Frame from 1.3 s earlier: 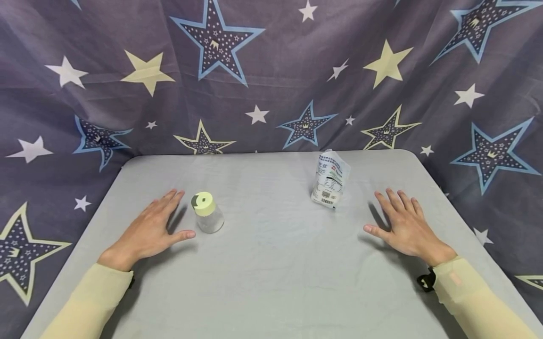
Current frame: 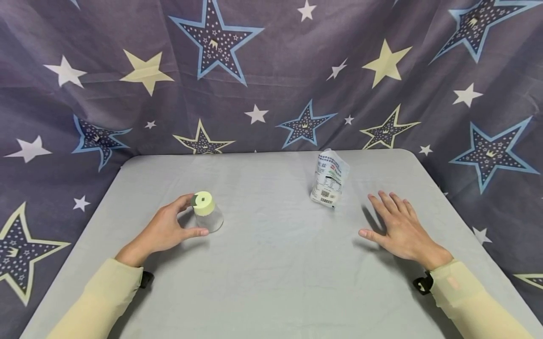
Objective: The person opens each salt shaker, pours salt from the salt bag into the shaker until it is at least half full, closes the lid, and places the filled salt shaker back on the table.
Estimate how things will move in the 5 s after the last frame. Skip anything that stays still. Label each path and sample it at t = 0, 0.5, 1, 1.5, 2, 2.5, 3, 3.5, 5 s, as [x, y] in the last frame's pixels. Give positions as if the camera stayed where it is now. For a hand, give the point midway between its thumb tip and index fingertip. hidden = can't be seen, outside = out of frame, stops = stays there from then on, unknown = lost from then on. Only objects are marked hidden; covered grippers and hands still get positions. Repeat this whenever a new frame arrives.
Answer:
clear glass salt shaker jar: [209, 218] [209, 218] [209, 218] [210, 220] [213, 221] [216, 223] [220, 224] [226, 227] [237, 233]
pale green salt shaker lid: [203, 203] [203, 203] [203, 203] [204, 205] [207, 206] [211, 207] [216, 209] [221, 213] [233, 218]
left hand: [197, 212] [203, 213] [205, 214] [206, 217] [209, 217] [212, 219] [216, 220] [222, 224] [234, 230]

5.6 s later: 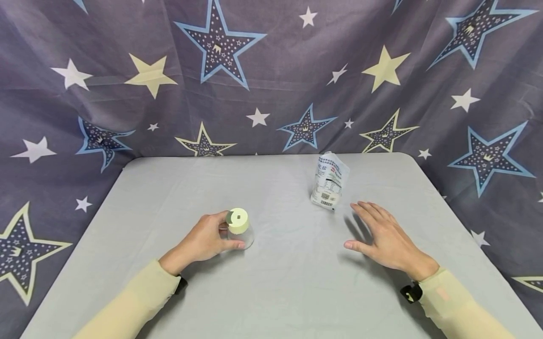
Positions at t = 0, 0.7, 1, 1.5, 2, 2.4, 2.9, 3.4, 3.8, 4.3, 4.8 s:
clear glass salt shaker jar: [241, 235] [247, 238] [249, 238] [253, 239] [257, 240] [260, 240] [263, 242] [266, 243] [270, 244] [273, 244] [276, 245]
pale green salt shaker lid: [238, 220] [245, 223] [246, 223] [251, 224] [256, 224] [259, 224] [262, 226] [266, 227] [270, 228] [273, 228] [276, 229]
left hand: [238, 230] [243, 232] [245, 233] [250, 234] [254, 234] [255, 234] [259, 237] [263, 239] [266, 240] [270, 240] [273, 241]
right hand: [341, 223] [338, 223] [337, 223] [335, 223] [331, 226] [327, 226] [322, 226] [315, 228] [309, 230] [303, 228] [298, 228]

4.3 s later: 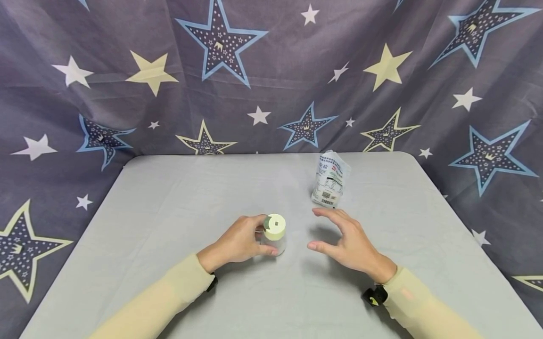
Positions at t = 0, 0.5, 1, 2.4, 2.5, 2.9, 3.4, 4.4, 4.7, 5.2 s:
clear glass salt shaker jar: [274, 243] [277, 243] [278, 245] [284, 248] [284, 248] [284, 248] [287, 246] stops
pale green salt shaker lid: [274, 227] [277, 227] [279, 229] [287, 232] [288, 232] [290, 232] [295, 232] stops
left hand: [271, 238] [274, 240] [275, 241] [283, 245] stops
right hand: [304, 227] [299, 227] [292, 229] [278, 235] [278, 235] [279, 234] [284, 234] [287, 233] stops

